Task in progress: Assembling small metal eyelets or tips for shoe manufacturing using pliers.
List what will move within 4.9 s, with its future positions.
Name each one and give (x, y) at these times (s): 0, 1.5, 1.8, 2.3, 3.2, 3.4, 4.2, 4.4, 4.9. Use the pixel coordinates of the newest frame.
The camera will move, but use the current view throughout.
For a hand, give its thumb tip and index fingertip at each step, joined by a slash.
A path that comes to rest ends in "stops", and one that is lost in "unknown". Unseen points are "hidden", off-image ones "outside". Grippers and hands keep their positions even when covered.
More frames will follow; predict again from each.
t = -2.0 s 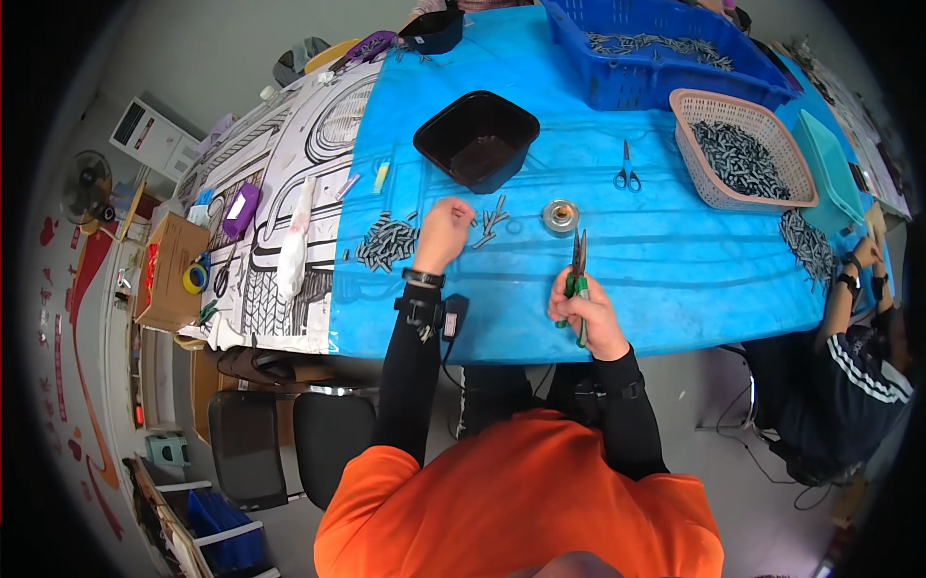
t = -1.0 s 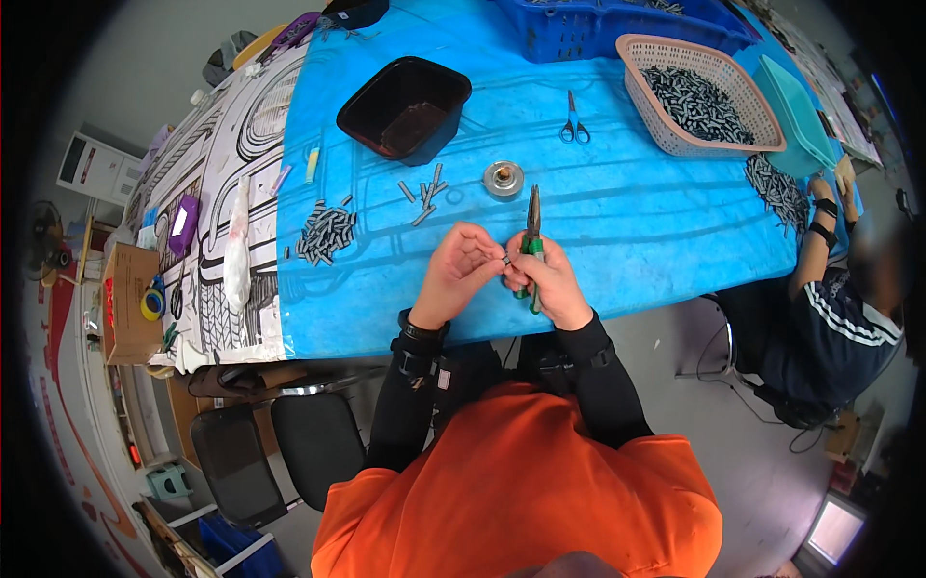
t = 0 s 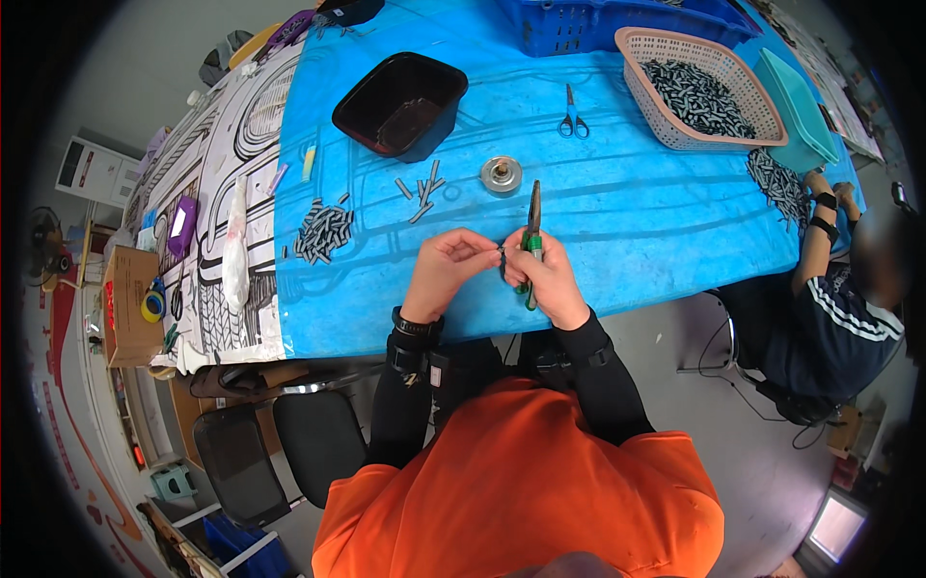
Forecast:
green-handled pliers: (532, 236) (539, 230) (536, 230) (534, 230) (532, 230) (526, 236) (512, 290) (514, 291) (530, 266)
small gray tip piece: (502, 251) hidden (478, 166) (490, 166) (485, 164) (428, 249) (481, 263) (484, 264) (450, 260)
left hand: (495, 256)/(491, 248) (479, 218)/(479, 218) (470, 172)/(465, 171) (484, 168)/(476, 168) (471, 171)/(466, 172) (426, 249)/(430, 251) (476, 268)/(478, 266) (476, 269)/(479, 268) (444, 270)/(442, 264)
right hand: (510, 250)/(509, 251) (515, 240)/(514, 239) (515, 244)/(512, 239) (512, 249)/(510, 238) (513, 251)/(509, 240) (516, 262)/(509, 249) (506, 321)/(508, 311) (511, 323)/(510, 312) (524, 303)/(520, 283)

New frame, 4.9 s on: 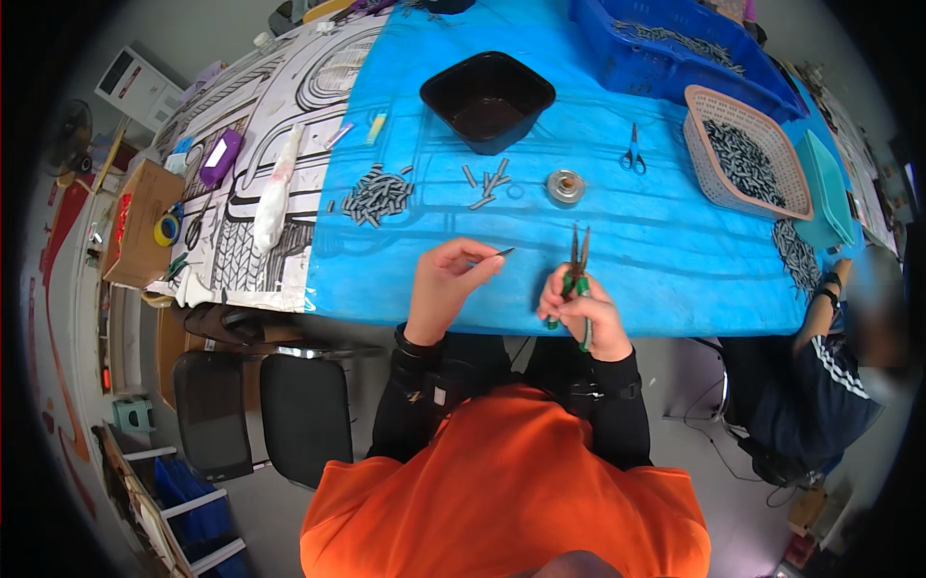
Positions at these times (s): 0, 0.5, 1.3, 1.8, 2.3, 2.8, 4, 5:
green-handled pliers: (576, 276) (586, 262) (557, 242) (547, 229) (549, 205) hidden (545, 233) (574, 251)
small gray tip piece: (503, 253) (382, 200) hidden hidden hidden hidden hidden hidden
small gray tip piece: (482, 202) (482, 202) (502, 221) (513, 231) hidden hidden hidden (543, 255)
left hand: (496, 261)/(495, 254) (396, 197)/(393, 196) (459, 200)/(447, 193) (494, 218)/(499, 217) (479, 212)/(481, 213) (450, 213)/(448, 210) (503, 248)/(503, 242) (529, 250)/(532, 250)
right hand: (563, 308)/(562, 289) (578, 287)/(576, 271) (540, 261)/(540, 250) (529, 245)/(530, 235) (522, 219)/(515, 226) (502, 222)/(496, 239) (526, 243)/(521, 245) (548, 261)/(548, 251)

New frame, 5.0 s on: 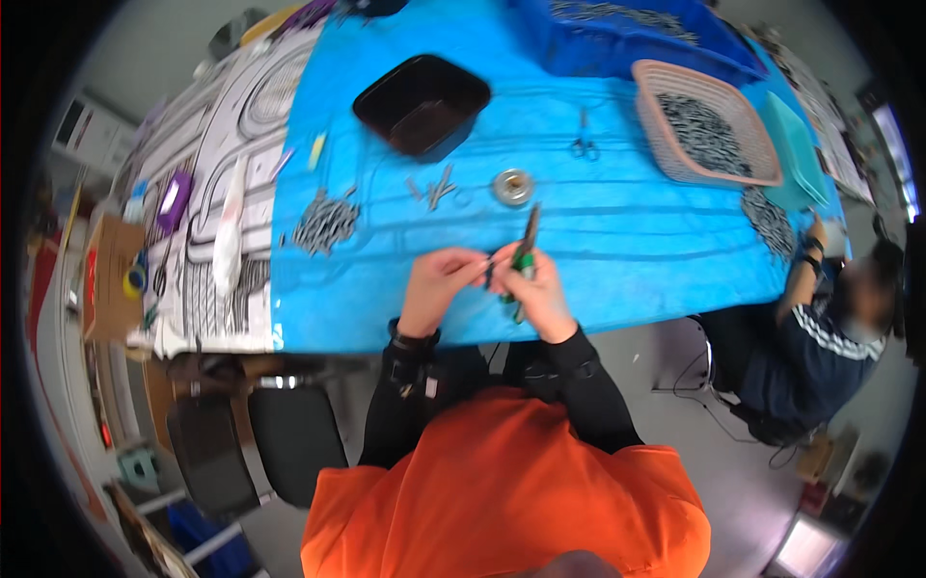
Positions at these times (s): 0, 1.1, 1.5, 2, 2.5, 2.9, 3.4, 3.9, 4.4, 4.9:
green-handled pliers: (524, 256) (469, 248) (481, 233) (472, 223) (469, 221) (475, 222) (483, 237) (481, 242) (490, 239) (498, 236)
small gray tip piece: (489, 270) hidden hidden hidden hidden hidden hidden hidden (410, 234) (405, 181)
left hand: (477, 263)/(481, 262) (443, 256)/(446, 266) (451, 245)/(450, 246) (447, 244)/(447, 244) (446, 239)/(446, 242) (444, 245)/(443, 249) (436, 248)/(440, 252) (440, 257)/(440, 260) (401, 232)/(401, 234) (399, 187)/(397, 189)
right hand: (498, 270)/(496, 260) (452, 264)/(457, 263) (464, 237)/(461, 243) (451, 231)/(443, 244) (451, 230)/(444, 243) (450, 234)/(444, 241) (465, 245)/(462, 245) (464, 252)/(461, 249) (470, 254)/(468, 249) (480, 250)/(479, 242)

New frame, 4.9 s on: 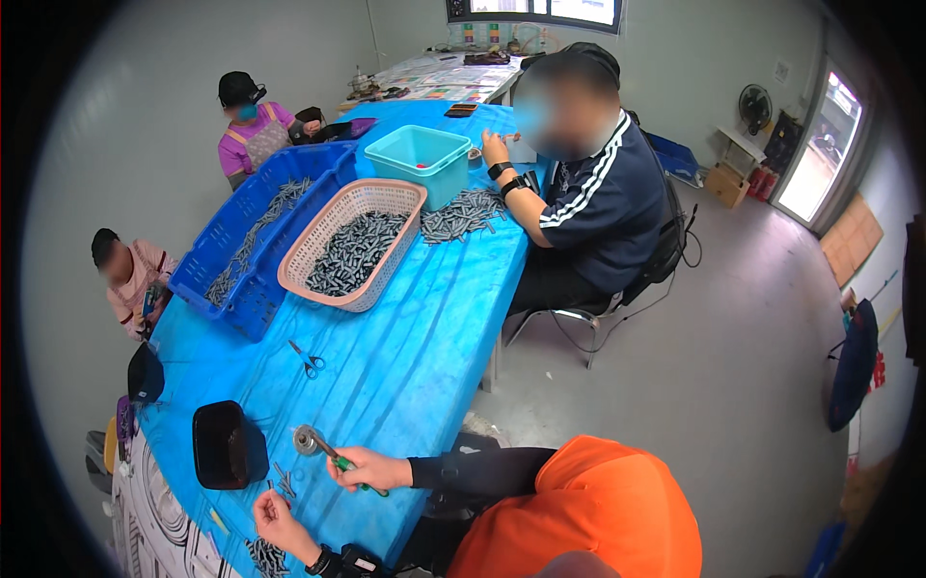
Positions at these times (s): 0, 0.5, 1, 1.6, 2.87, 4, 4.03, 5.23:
green-handled pliers: (339, 461) (349, 489) (362, 434) (359, 440) (357, 448) (342, 477) (343, 475) (347, 443)
small gray tip piece: (269, 486) (279, 497) (302, 460) (312, 438) (311, 441) (313, 470) (314, 469) (285, 522)
left hand: (270, 492)/(271, 493) (277, 504)/(282, 501) (303, 471)/(301, 470) (309, 443)/(310, 445) (308, 446)/(310, 447) (309, 471)/(312, 476) (309, 470)/(311, 475) (292, 529)/(287, 530)
right hand: (340, 479)/(335, 475) (368, 515)/(357, 510) (365, 453)/(364, 447) (361, 459)/(363, 454) (361, 468)/(359, 461) (356, 495)/(348, 489) (355, 494)/(349, 489) (361, 469)/(331, 459)

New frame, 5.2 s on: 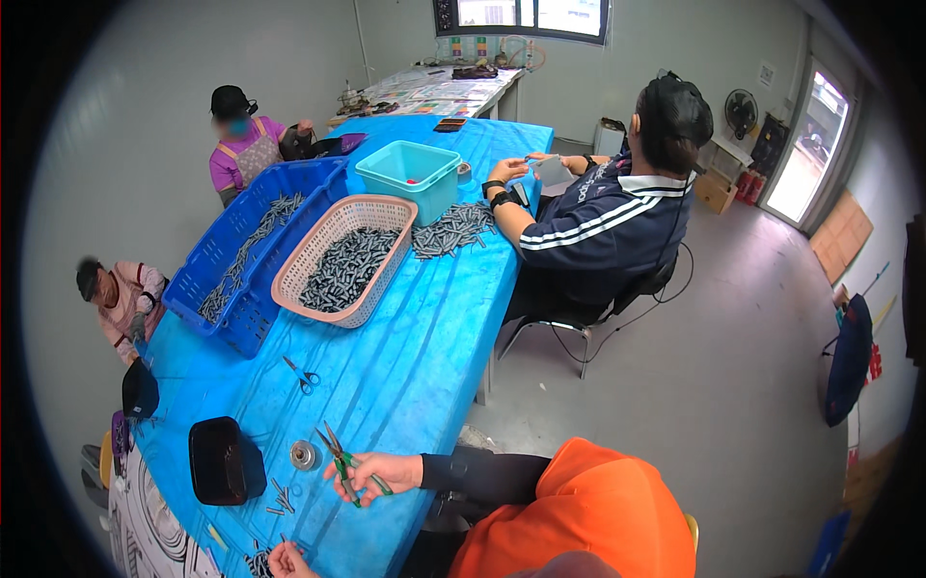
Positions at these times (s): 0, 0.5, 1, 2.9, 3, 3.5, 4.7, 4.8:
green-handled pliers: (343, 460) (342, 458) (343, 460) (348, 466) (341, 475) (336, 465) (330, 475) (330, 481)
left hand: (291, 546)/(286, 547) (274, 562)/(265, 561) (268, 561)/(268, 566) (306, 491)/(290, 482) (297, 510)/(276, 507) (271, 513)/(266, 518) (325, 500)/(329, 502) (329, 505)/(332, 506)
right hand: (358, 485)/(327, 475) (360, 487)/(330, 478) (361, 488)/(334, 481) (366, 470)/(347, 465) (359, 485)/(340, 479) (352, 488)/(327, 478) (332, 498)/(331, 493) (331, 503)/(331, 496)

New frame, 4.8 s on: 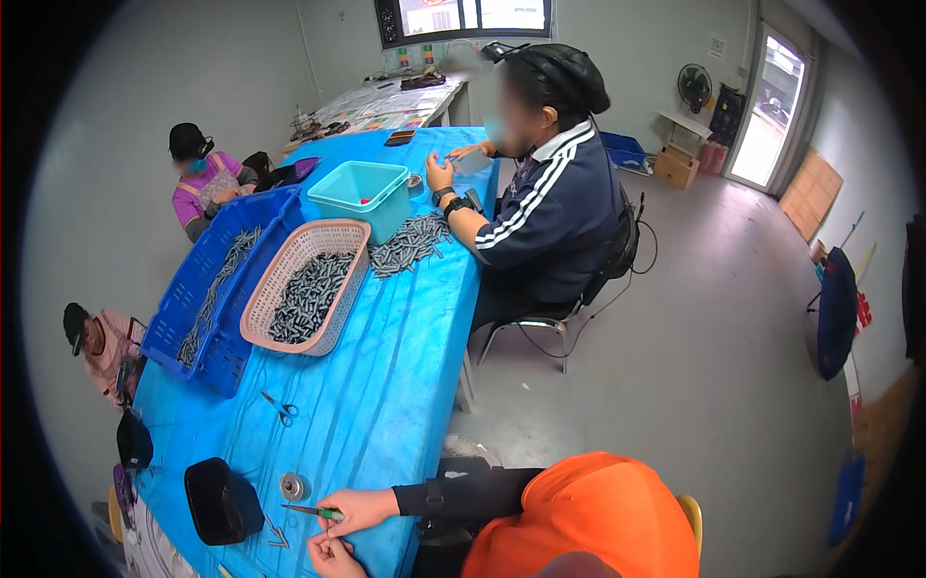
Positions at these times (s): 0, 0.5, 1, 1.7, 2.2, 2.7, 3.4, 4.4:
left hand: (329, 536)/(333, 536) (325, 544)/(326, 545) (329, 543)/(318, 534) (332, 540)/(319, 533) (324, 522)/(318, 522) (323, 533)/(318, 534) (323, 537)/(321, 540) (320, 541)/(318, 544)

